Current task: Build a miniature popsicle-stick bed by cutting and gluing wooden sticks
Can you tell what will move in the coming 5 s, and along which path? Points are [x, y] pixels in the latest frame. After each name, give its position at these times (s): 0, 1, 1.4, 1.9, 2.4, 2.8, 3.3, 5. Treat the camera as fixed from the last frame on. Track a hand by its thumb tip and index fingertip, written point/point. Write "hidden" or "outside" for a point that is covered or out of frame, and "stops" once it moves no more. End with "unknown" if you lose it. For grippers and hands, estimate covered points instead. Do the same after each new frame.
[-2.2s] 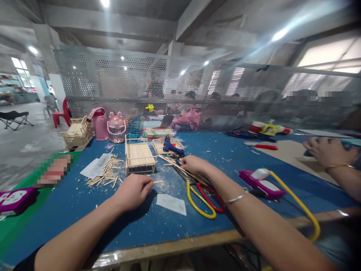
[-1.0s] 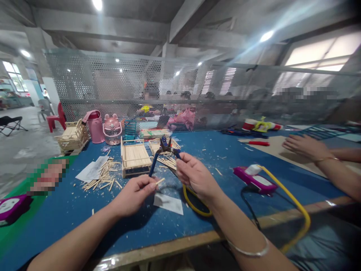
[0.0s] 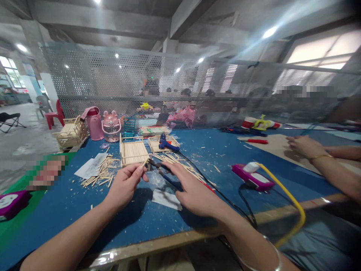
blue-handled cutting pliers: [159, 167] [159, 179] [157, 180] [181, 168] [188, 172] [189, 179] [187, 182] hidden
scissors with yellow and red handles: [202, 183] [202, 183] [202, 183] [202, 183] [202, 183] [193, 187] [189, 187] [194, 170]
thin wooden stick: [144, 165] [146, 169] [146, 172] [150, 185] [158, 201] [158, 200] [159, 202] hidden
left hand: [145, 165]/[148, 173] [149, 170]/[145, 187] [151, 171]/[144, 189] [161, 188]/[150, 201] [167, 206]/[160, 215] [166, 204]/[158, 213] [167, 208]/[158, 218] [182, 183]/[178, 184]
right hand: [181, 192]/[161, 163] [164, 195]/[155, 170] [170, 192]/[160, 169] [191, 185]/[171, 166] [199, 175]/[186, 153] [200, 187]/[193, 179] [194, 192]/[188, 181] unknown

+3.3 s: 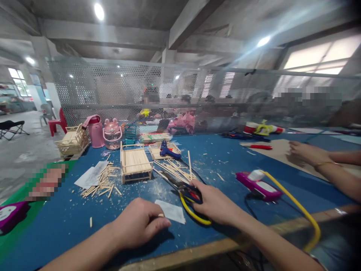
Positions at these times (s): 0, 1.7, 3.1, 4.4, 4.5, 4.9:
blue-handled cutting pliers: [189, 192] hidden [189, 165] [176, 168] [176, 167] [179, 168]
scissors with yellow and red handles: [190, 200] [193, 182] [192, 175] [182, 179] [182, 178] [178, 173]
thin wooden stick: [160, 215] hidden hidden [148, 177] [149, 178] [155, 187]
left hand: [168, 221]/[159, 232] [184, 193]/[179, 194] [162, 189]/[159, 190] [152, 178]/[154, 183] [151, 180]/[153, 188] [155, 190]/[158, 195]

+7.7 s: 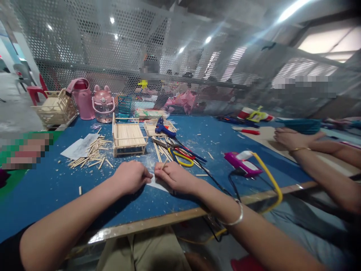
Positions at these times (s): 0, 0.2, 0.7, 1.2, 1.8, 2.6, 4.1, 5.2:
thin wooden stick: [163, 166] [173, 166] [164, 161] [161, 168] [159, 168] [162, 170] [160, 163] [178, 136]
small white sandpaper piece: [157, 182] [157, 182] [160, 182] [154, 178] [152, 178] [154, 179] [150, 176] [157, 181]
left hand: [149, 179]/[152, 178] [146, 177]/[149, 176] [159, 176]/[155, 184] [147, 176]/[146, 180] [147, 175]/[144, 179] [151, 169]/[156, 162] [144, 177]/[146, 173] [152, 166]/[154, 164]
right hand: [158, 172]/[161, 184] [163, 166]/[167, 178] [162, 154]/[160, 163] [154, 172]/[160, 184] [152, 175]/[158, 187] [157, 173]/[164, 183] [159, 174]/[160, 181] [163, 131]/[157, 140]

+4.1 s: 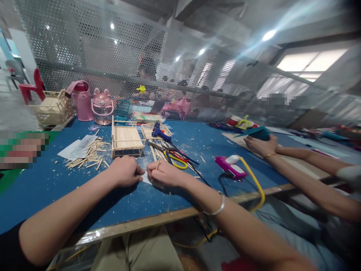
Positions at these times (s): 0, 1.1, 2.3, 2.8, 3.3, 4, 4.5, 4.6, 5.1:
thin wooden stick: [157, 165] [175, 139] [127, 148] [128, 148] [132, 147] stops
small white sandpaper piece: [147, 178] [154, 183] stops
left hand: [142, 178]/[143, 175] [150, 168]/[152, 166] [118, 150]/[119, 149] [119, 147]/[119, 149] stops
right hand: [156, 176]/[157, 183] [162, 135]/[156, 143] [137, 147]/[136, 149] [136, 147]/[134, 147] [149, 145]/[144, 138] [146, 143]/[146, 144] stops

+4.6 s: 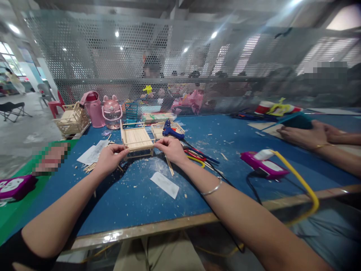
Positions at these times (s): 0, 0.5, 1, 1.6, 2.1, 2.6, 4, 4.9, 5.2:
blue-handled cutting pliers: [200, 154] [200, 154] [200, 154] [200, 154] [200, 154] [200, 154] [164, 130] [160, 147] [159, 147]
thin wooden stick: [141, 148] [140, 148] [140, 147] [140, 147] [156, 150] [151, 156] [164, 162] [146, 143] [145, 143]
left hand: [129, 150]/[128, 153] [128, 150]/[127, 153] [128, 150]/[127, 154] [128, 149]/[126, 152] [155, 151]/[155, 154] [152, 156]/[152, 161] [165, 161]/[166, 169] [146, 143]/[149, 147] [147, 145]/[150, 147]
right hand: [155, 145]/[155, 146] [154, 144]/[154, 146] [154, 144]/[154, 145] [155, 143]/[154, 145] [158, 149]/[157, 152] [187, 136]/[190, 142] [171, 144]/[166, 139] [172, 159]/[156, 139] [172, 159]/[156, 138]

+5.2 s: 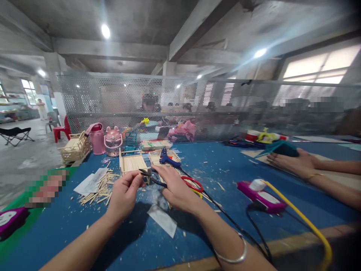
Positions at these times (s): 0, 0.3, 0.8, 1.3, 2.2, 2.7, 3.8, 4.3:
thin wooden stick: [140, 173] [139, 174] [139, 175] [141, 178] [144, 180] [141, 173] [141, 176] [142, 176]
left hand: [142, 175]/[145, 177] [142, 176]/[145, 183] [143, 178]/[146, 186] [146, 181]/[147, 190] [147, 184]/[146, 192] [140, 175]/[142, 178] [142, 177]/[143, 183] [144, 176]/[145, 184]
right hand: [166, 190]/[151, 168] [166, 191]/[150, 167] [164, 191]/[150, 170] [161, 187]/[152, 180] [157, 194]/[151, 191] [162, 191]/[147, 169] [158, 189]/[149, 183] [158, 195]/[151, 192]

